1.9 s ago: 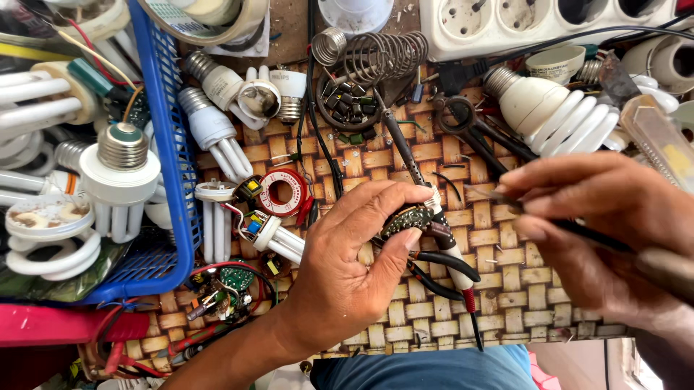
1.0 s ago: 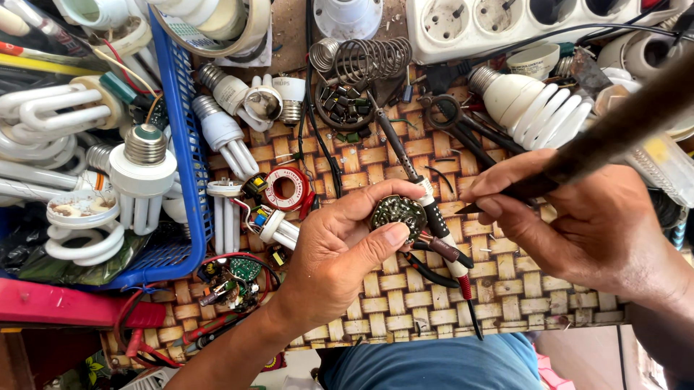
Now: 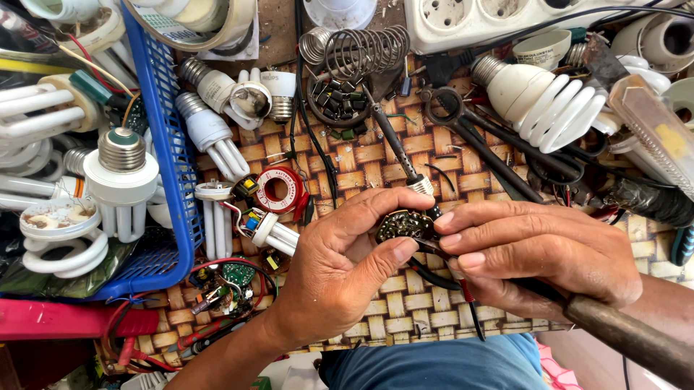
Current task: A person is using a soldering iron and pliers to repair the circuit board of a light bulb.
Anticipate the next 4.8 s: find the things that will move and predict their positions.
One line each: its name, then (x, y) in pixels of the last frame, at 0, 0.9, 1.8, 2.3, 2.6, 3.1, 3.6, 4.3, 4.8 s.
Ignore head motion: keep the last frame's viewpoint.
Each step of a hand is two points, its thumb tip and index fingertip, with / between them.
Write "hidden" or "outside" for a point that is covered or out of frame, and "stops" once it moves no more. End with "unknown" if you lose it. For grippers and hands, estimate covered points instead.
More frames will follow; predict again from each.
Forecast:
small round green circuit board: (404, 226) (381, 207) (367, 197) (369, 207) (371, 210) (371, 208) (373, 209) (383, 207) (381, 208)
knife with a brown handle: (577, 310) (518, 132) (461, 159) stops
black-handled needle-nose pliers: (428, 273) (428, 273) (418, 262) (474, 280) (465, 237) (468, 221) stops
left hand: (410, 242)/(423, 202) (388, 221)/(398, 182) (374, 212)/(377, 164) (372, 218)/(380, 175) (375, 219)/(380, 175) (375, 218)/(380, 175) (375, 217)/(382, 180) (377, 219)/(390, 183) (379, 216)/(389, 182)
right hand: (463, 282)/(468, 266) (515, 210)/(530, 174) (480, 267)/(433, 238) (497, 287)/(498, 277) (471, 253)/(478, 235) (461, 242)/(487, 232) (457, 238)/(488, 236) (459, 233)/(496, 233) (459, 235)/(490, 233)

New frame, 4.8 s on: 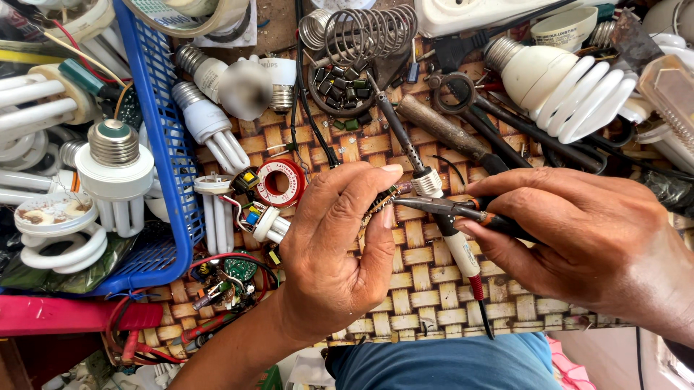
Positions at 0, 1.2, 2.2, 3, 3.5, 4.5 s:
left hand: (380, 209)/(390, 172) (388, 209)/(403, 175) (386, 209)/(401, 176) (382, 208)/(400, 174) (386, 211)/(403, 176) (387, 214)/(406, 180)
right hand: (467, 229)/(500, 227) (471, 236)/(489, 221) (476, 230)/(474, 215) (474, 232)/(471, 215) (473, 230)/(474, 215) (477, 230)/(490, 239)

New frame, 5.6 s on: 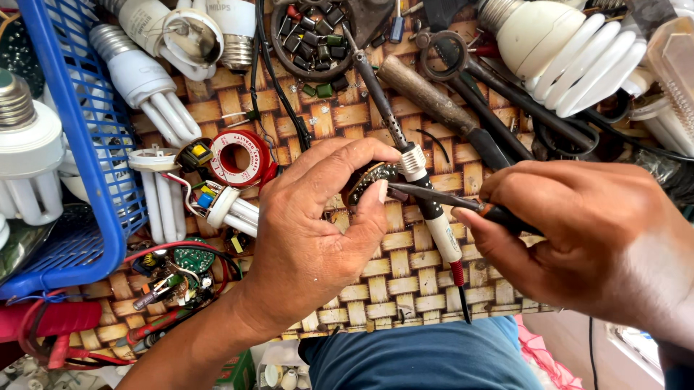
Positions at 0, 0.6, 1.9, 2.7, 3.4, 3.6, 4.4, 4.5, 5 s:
small round green circuit board: (372, 180) (363, 171) (350, 160) (347, 156) (349, 159) (350, 159) (355, 157) (358, 159) (362, 156)
black-handled needle-nose pliers: (472, 205) (455, 196) (444, 177) (442, 172) (442, 177) (443, 177) (441, 178) (443, 180) (450, 174)
left hand: (378, 186)/(395, 157) (370, 176)/(391, 147) (362, 163)/(378, 141) (356, 162)/(373, 137) (359, 165)/(375, 141) (360, 165)/(376, 141) (360, 172)/(378, 142) (364, 173)/(382, 143) (369, 166)/(390, 142)
right hand: (463, 216)/(492, 205) (449, 216)/(498, 219) (438, 191)/(492, 198) (434, 187)/(484, 190) (433, 191)/(481, 193) (435, 189)/(489, 198) (474, 165)/(492, 208) (480, 165)/(494, 207) (472, 159)/(500, 182)

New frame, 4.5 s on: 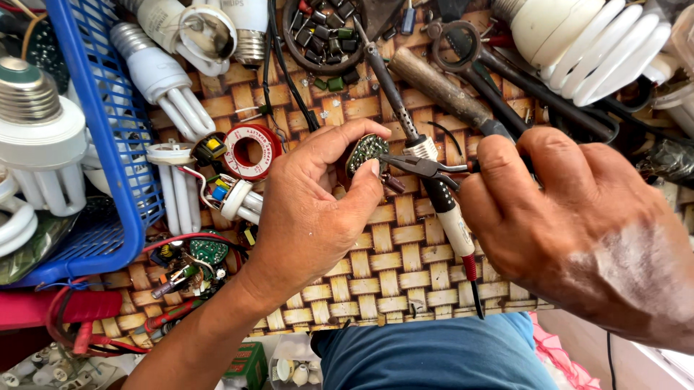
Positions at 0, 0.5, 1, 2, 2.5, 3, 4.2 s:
small round green circuit board: (367, 155) (371, 152) (369, 155) (386, 168) (390, 172) (391, 169) (219, 181)
black-handled needle-nose pliers: (452, 174) (459, 168) (486, 154) (433, 131) stops
left hand: (373, 168)/(390, 139) (378, 162)/(399, 137) (376, 161)/(399, 137) (394, 179)/(419, 148) (396, 181)/(421, 151) (397, 182)/(419, 143) (229, 190)/(221, 140)
right hand: (490, 159)/(505, 202) (482, 153)/(510, 176) (471, 167)/(524, 181) (422, 205)/(411, 170) (439, 203)/(411, 176) (473, 132)/(475, 118) (360, 247)/(351, 240)

